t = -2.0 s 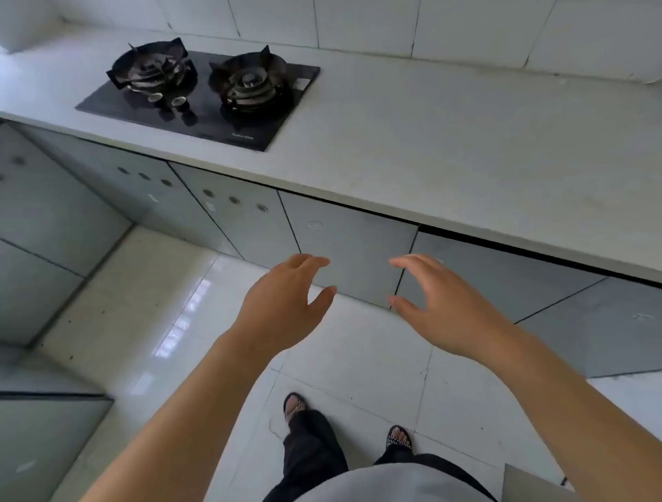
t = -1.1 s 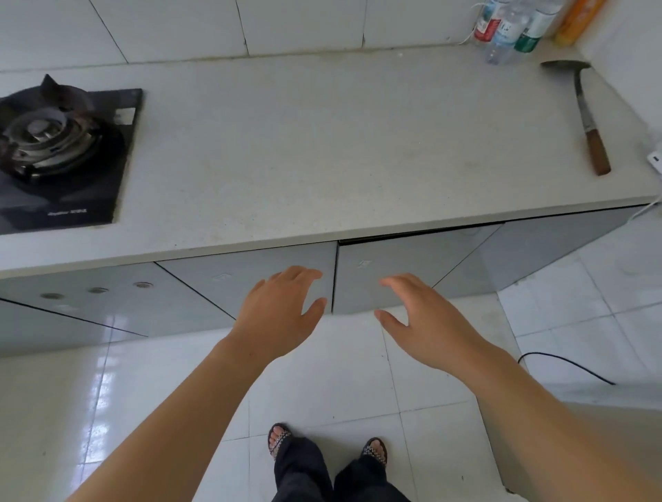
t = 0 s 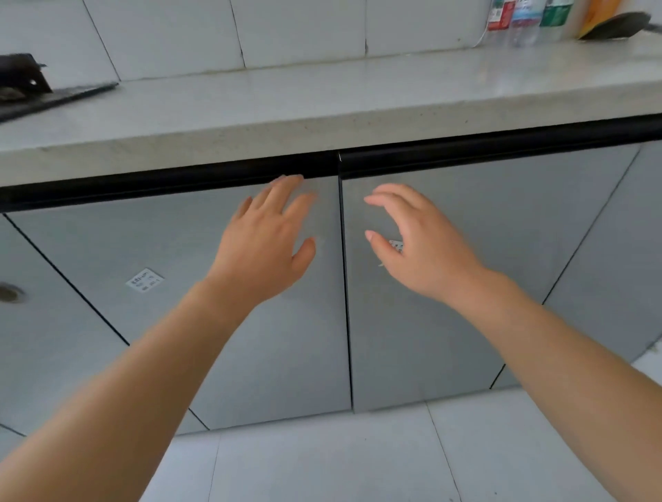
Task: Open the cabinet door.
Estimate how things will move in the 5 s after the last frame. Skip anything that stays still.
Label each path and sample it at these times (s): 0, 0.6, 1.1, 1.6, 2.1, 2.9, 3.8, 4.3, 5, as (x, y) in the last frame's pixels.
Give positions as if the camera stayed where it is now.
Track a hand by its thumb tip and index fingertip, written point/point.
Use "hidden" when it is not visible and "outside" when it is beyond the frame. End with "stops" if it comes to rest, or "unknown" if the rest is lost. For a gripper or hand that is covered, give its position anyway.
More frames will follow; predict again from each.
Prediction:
gray cabinet door with black trim: (465, 264) (463, 272) (462, 276) (471, 295) (466, 309) (476, 368) outside outside (646, 398)
left hand: (311, 234)/(310, 193) (297, 224)/(287, 176) (294, 224)/(285, 178) (288, 229)/(289, 179) (288, 243)/(292, 192) (379, 368)/(411, 344) outside outside outside
right hand: (369, 229)/(368, 196) (355, 210)/(370, 174) (349, 207)/(368, 175) (364, 231)/(383, 195) (373, 252)/(399, 212) (417, 290)/(445, 245) outside outside outside

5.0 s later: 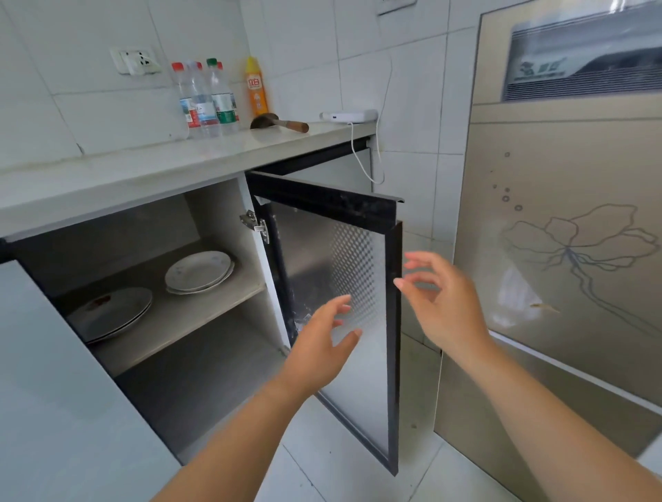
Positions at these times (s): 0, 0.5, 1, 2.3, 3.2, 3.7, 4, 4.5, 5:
gray cabinet door with black trim: (57, 414) (57, 414) (57, 414) outside outside outside outside outside outside
left hand: (360, 328)/(351, 292) (192, 345)/(195, 315) outside outside outside outside outside unknown
right hand: (397, 280)/(399, 256) (246, 316)/(248, 294) (38, 296)/(47, 273) outside outside outside outside unknown

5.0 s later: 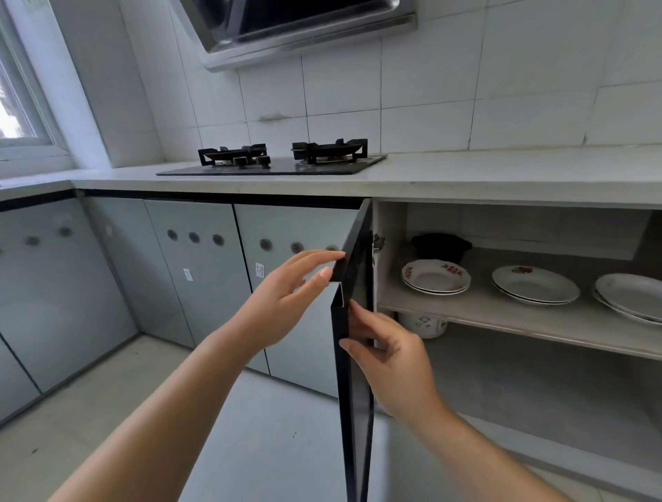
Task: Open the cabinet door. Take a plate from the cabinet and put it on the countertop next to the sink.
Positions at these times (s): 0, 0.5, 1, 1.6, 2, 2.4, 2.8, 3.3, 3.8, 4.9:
gray cabinet door with black trim: (355, 352) (323, 355) (353, 284) stops
stack of white plates with red and orange pattern: (435, 276) (435, 276) (435, 276) (435, 276) (435, 276) (435, 276) (437, 278) (434, 279) (443, 291) (455, 302)
left hand: (332, 268)/(349, 253) (344, 243)/(357, 227) (463, 291)/(468, 276) (511, 300)/(503, 294) (460, 301)/(453, 295) (431, 281)/(424, 278) (418, 281)/(414, 265) (413, 280)/(410, 271) (420, 294)/(420, 283) (429, 300)/(430, 286)
right hand: (343, 345)/(343, 300) (362, 320)/(368, 288) (490, 321)/(492, 303) (544, 309)/(537, 298) (493, 308)/(489, 297) (469, 287)/(469, 280) (459, 278)/(463, 267) (457, 281)/(459, 271) (469, 293)/(470, 281) (483, 303)/(482, 291)

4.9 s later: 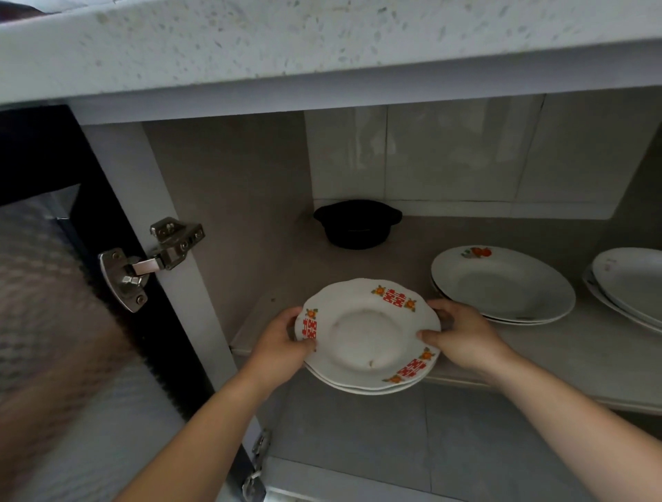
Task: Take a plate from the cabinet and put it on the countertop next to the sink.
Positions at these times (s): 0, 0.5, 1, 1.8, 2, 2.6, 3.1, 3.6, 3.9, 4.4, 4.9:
stack of white plates with red and orange pattern: (367, 335) (369, 342) (372, 356) hidden hidden hidden hidden hidden hidden hidden hidden
left hand: (317, 342)/(317, 312) (320, 348)/(314, 314) (318, 363)/(315, 327) unknown
right hand: (417, 336)/(416, 308) (422, 344)/(421, 313) (427, 353)/(424, 318) unknown

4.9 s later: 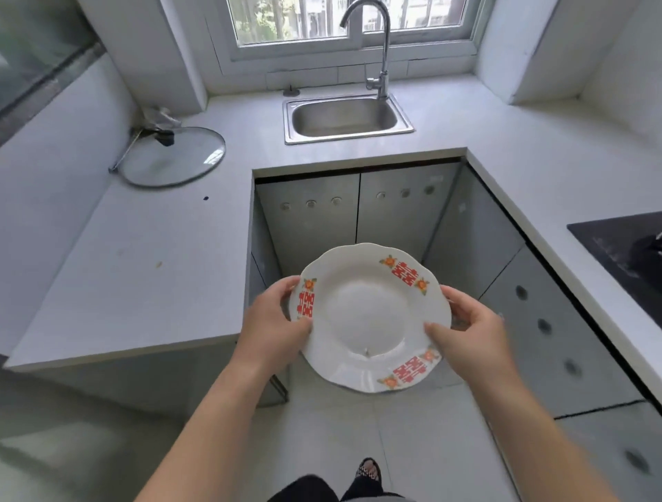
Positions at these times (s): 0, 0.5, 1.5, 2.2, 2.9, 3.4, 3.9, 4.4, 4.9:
stack of white plates with red and orange pattern: (369, 317) (366, 178) (433, 82) (460, 56) (455, 73) (452, 78) (451, 80) (451, 81) (452, 65)
left hand: (309, 318)/(307, 276) (330, 168)/(327, 145) (407, 69)/(414, 58) (440, 44)/(444, 36) (437, 69)/(435, 63) (436, 73)/(432, 67) (435, 75)/(431, 69) (434, 76)/(430, 70) (437, 60)/(429, 55)
right hand: (429, 327)/(428, 289) (401, 178)/(405, 153) (453, 77)/(464, 71) (481, 57)/(488, 43) (473, 70)/(476, 59) (471, 74)/(474, 67) (469, 77)/(473, 71) (468, 77)/(471, 71) (468, 61)/(475, 58)

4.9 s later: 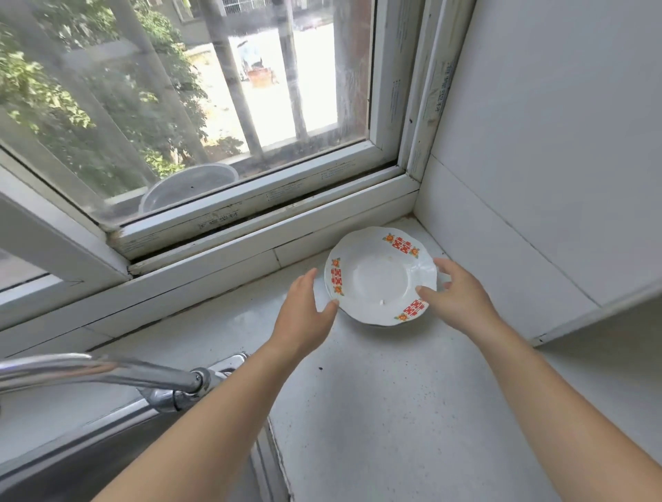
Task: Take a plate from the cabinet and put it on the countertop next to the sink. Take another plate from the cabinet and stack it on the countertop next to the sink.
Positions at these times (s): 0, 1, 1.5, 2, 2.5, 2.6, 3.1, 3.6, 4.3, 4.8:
stack of white plates with red and orange pattern: (380, 276) (362, 341) (362, 341) hidden hidden hidden hidden hidden hidden hidden
left hand: (338, 296)/(314, 264) outside unknown
right hand: (419, 286)/(432, 257) outside unknown

